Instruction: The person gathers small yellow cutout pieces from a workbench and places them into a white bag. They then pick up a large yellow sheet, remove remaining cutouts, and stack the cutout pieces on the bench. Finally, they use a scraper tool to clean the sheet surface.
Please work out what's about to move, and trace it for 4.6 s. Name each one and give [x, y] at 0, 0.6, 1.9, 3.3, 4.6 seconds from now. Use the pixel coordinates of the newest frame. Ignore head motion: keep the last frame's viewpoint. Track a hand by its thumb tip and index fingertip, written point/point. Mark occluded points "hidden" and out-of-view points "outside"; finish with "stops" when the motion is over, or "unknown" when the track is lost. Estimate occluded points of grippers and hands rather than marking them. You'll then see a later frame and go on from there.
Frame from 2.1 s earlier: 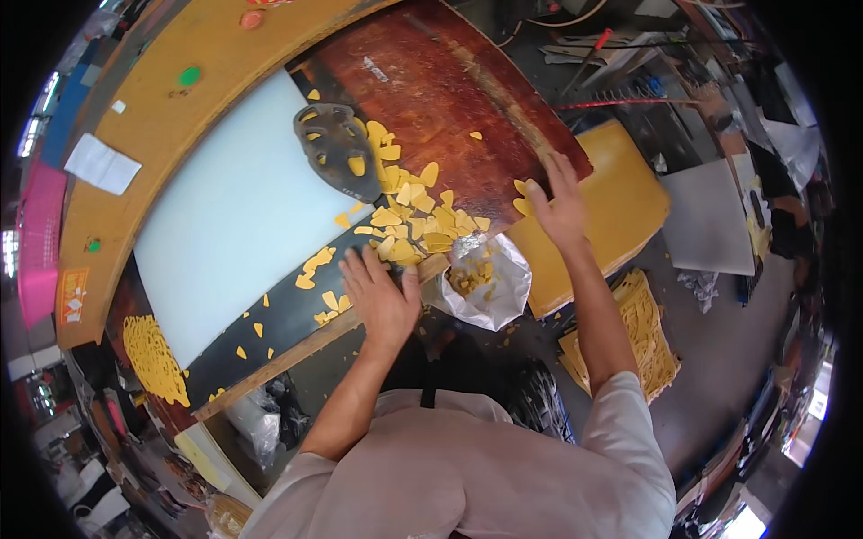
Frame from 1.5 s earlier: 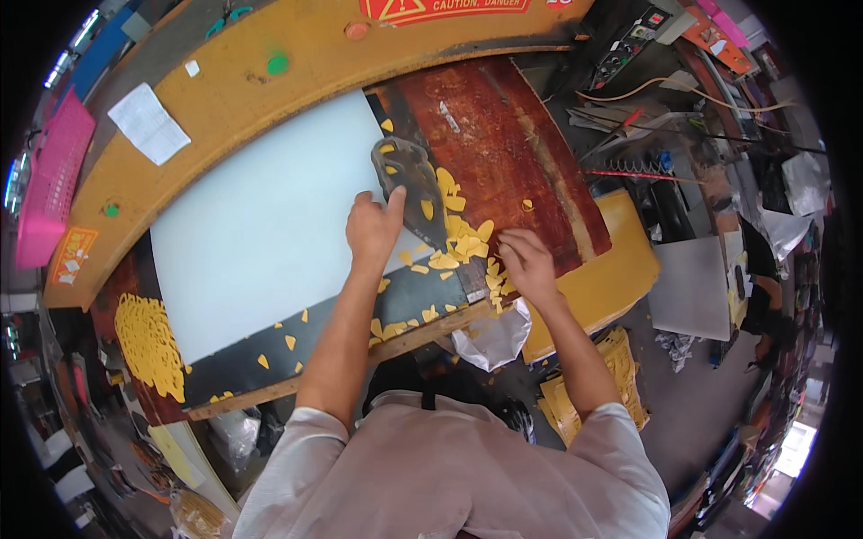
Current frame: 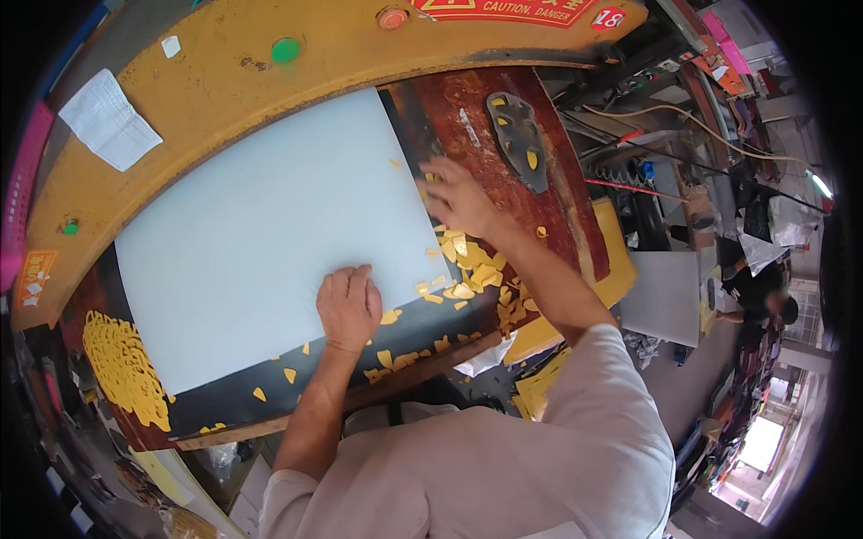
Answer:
pile of small yellow cutouts: [475, 267] [510, 297] [481, 305] [458, 307] [451, 311]
left hand: [366, 284]/[367, 268] [358, 269]/[359, 255] [348, 288]/[348, 279] [489, 328]/[456, 294] [203, 412]/[196, 409]
right hand: [430, 201]/[419, 182] [469, 303]/[464, 280] [482, 307]/[482, 286] [473, 287]/[466, 268] [485, 333]/[478, 323]

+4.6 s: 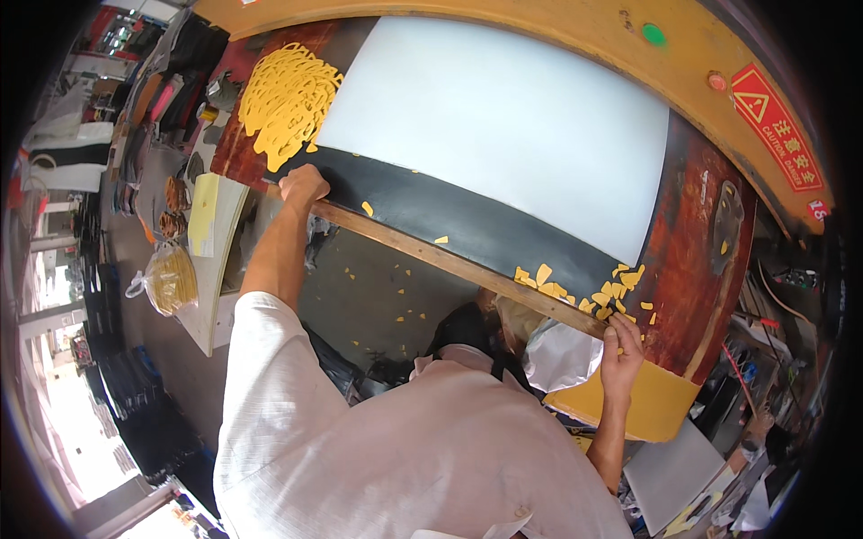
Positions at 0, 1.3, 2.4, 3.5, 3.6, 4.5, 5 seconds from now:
pile of small yellow cutouts: [604, 292] [605, 294] [625, 278] [623, 287] [628, 289] [619, 296] [618, 300]
left hand: [317, 187]/[311, 182] [572, 291]/[576, 283] [461, 229]/[462, 214] stops
right hand: [612, 331]/[613, 320] [614, 321]/[614, 312] [571, 295]/[568, 291] [618, 289]/[620, 278] [629, 295]/[632, 287] [624, 283]/[629, 276] [619, 280]/[630, 265]

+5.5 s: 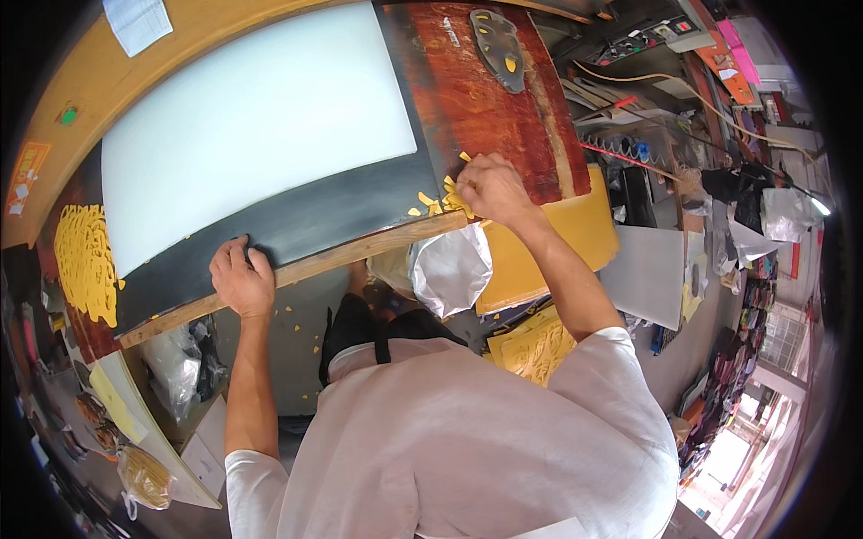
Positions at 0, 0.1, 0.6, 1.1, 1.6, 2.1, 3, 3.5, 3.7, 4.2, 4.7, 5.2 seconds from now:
white-lined paper sack: [450, 269] [450, 269] [450, 269] [450, 269] [453, 266] [437, 273] [431, 264] [433, 264] [430, 259] [434, 260] [455, 249] [438, 269]
pile of small yellow cutouts: [450, 199] [435, 202] [482, 206] [479, 222] hidden hidden [423, 251] stops
left hand: [251, 251]/[244, 238] [250, 251]/[244, 238] [251, 251]/[244, 238] [247, 249]/[241, 236] [243, 245]/[236, 231] [415, 295]/[390, 283] [374, 290]/[376, 305] [391, 278]/[385, 291] [381, 289]/[376, 304] [392, 254]/[372, 260] [410, 273]/[390, 254] [346, 314]/[346, 301]
right hand: [461, 189]/[460, 181] [440, 191]/[436, 184] [475, 180]/[472, 166] [480, 237]/[478, 216] [491, 246]/[491, 231] [470, 278]/[499, 266] [502, 203]/[503, 193] [459, 247]/[458, 243] [465, 176]/[450, 170] [438, 250]/[434, 246] [452, 286]/[448, 287] [436, 203]/[432, 193]

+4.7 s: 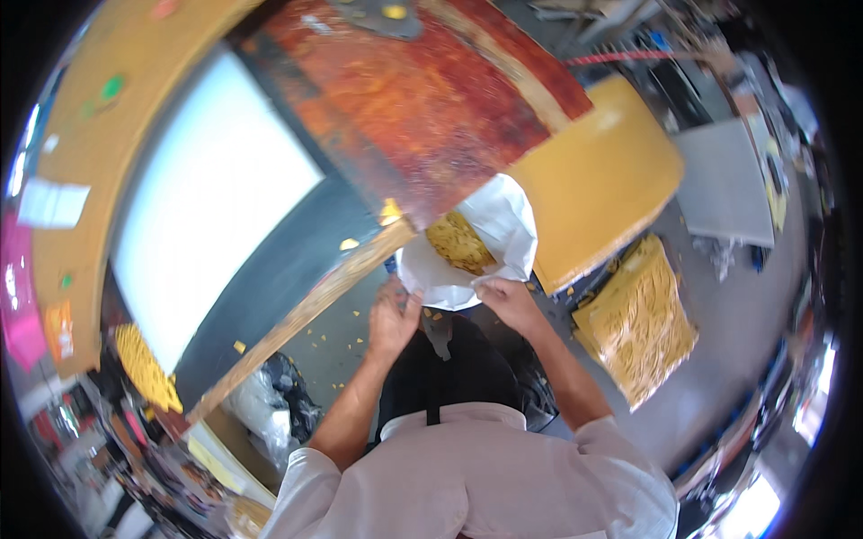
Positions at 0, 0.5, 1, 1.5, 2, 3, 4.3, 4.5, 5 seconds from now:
dark metal cutting die: [378, 11] [378, 11] [378, 11] [378, 11] [378, 11] [378, 11] [492, 213] [478, 220] [371, 75]
white-lined paper sack: [468, 244] [462, 271] stops
left hand: [418, 292]/[395, 277] [337, 367]/[336, 353] [243, 340]/[239, 328] [256, 346]/[252, 336] [254, 344]/[250, 339] [320, 316]/[324, 301] [264, 323]/[262, 333] [262, 322]/[261, 333] [265, 314]/[266, 324]
right hand: [476, 289]/[476, 290] [388, 215]/[383, 204] [443, 193]/[437, 184] [429, 202]/[441, 186] [440, 199]/[447, 190] [493, 247]/[492, 243] [578, 227]/[527, 182] [569, 224]/[521, 185] [391, 119]/[404, 78]

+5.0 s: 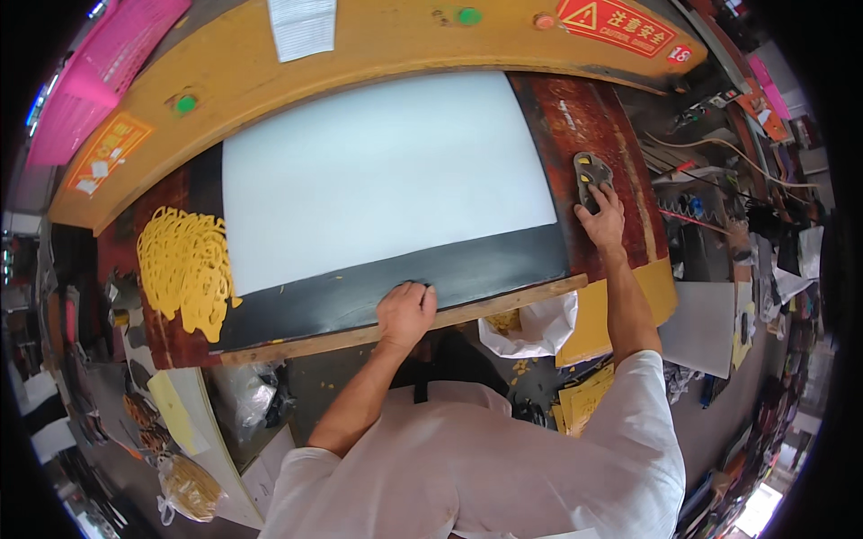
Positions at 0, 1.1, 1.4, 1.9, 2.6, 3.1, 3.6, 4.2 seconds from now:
dark metal cutting die: [593, 181] [518, 153] hidden hidden hidden hidden hidden hidden
left hand: [428, 289]/[420, 298] [474, 394]/[459, 410] [484, 407]/[481, 424] [535, 384]/[532, 396] [569, 349]/[564, 353] [545, 370]/[543, 376] [519, 352]/[518, 359] [530, 335]/[537, 335]
right hand: [580, 208]/[596, 189] [556, 353]/[553, 352] [548, 351]/[534, 352] [553, 357]/[539, 359] [584, 306]/[592, 297] [556, 273]/[559, 265] [540, 280]/[542, 266] [543, 343]/[542, 336]

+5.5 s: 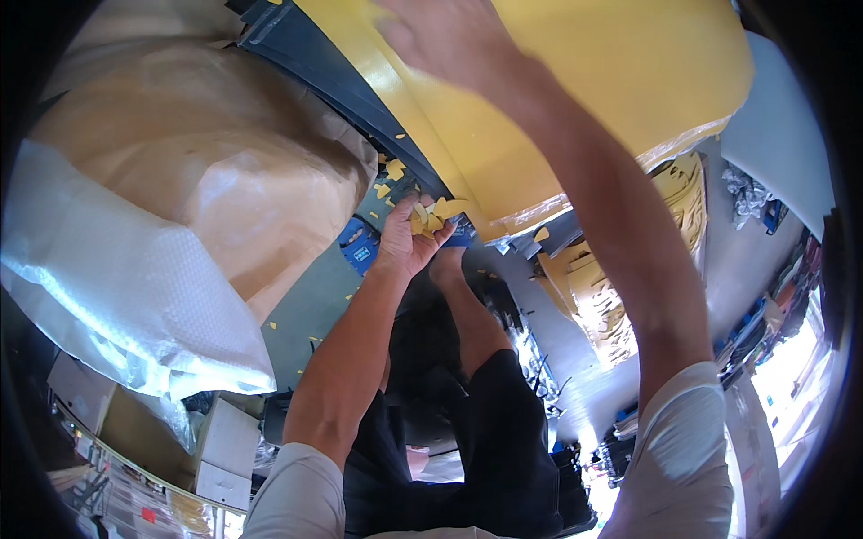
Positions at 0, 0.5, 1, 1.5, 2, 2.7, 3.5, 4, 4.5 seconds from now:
handful of yellow cutouts: [431, 217] [435, 231] [458, 262] [464, 271] [467, 272] [429, 238] [417, 244] [206, 456] hidden
left hand: [411, 191]/[421, 199] [428, 202]/[441, 207] [457, 225]/[464, 240] [465, 235]/[473, 251] [467, 239]/[478, 252] [415, 201]/[429, 214] [395, 203]/[410, 229] [148, 417]/[192, 441] [335, 422]/[332, 409]
right hand: [394, 33]/[386, 8] [447, 283]/[432, 262] [501, 267]/[501, 255] [566, 218]/[573, 207] [487, 270]/[487, 267] [458, 139]/[461, 125] [305, 3]/[297, 4] [313, 118]/[305, 114] outside

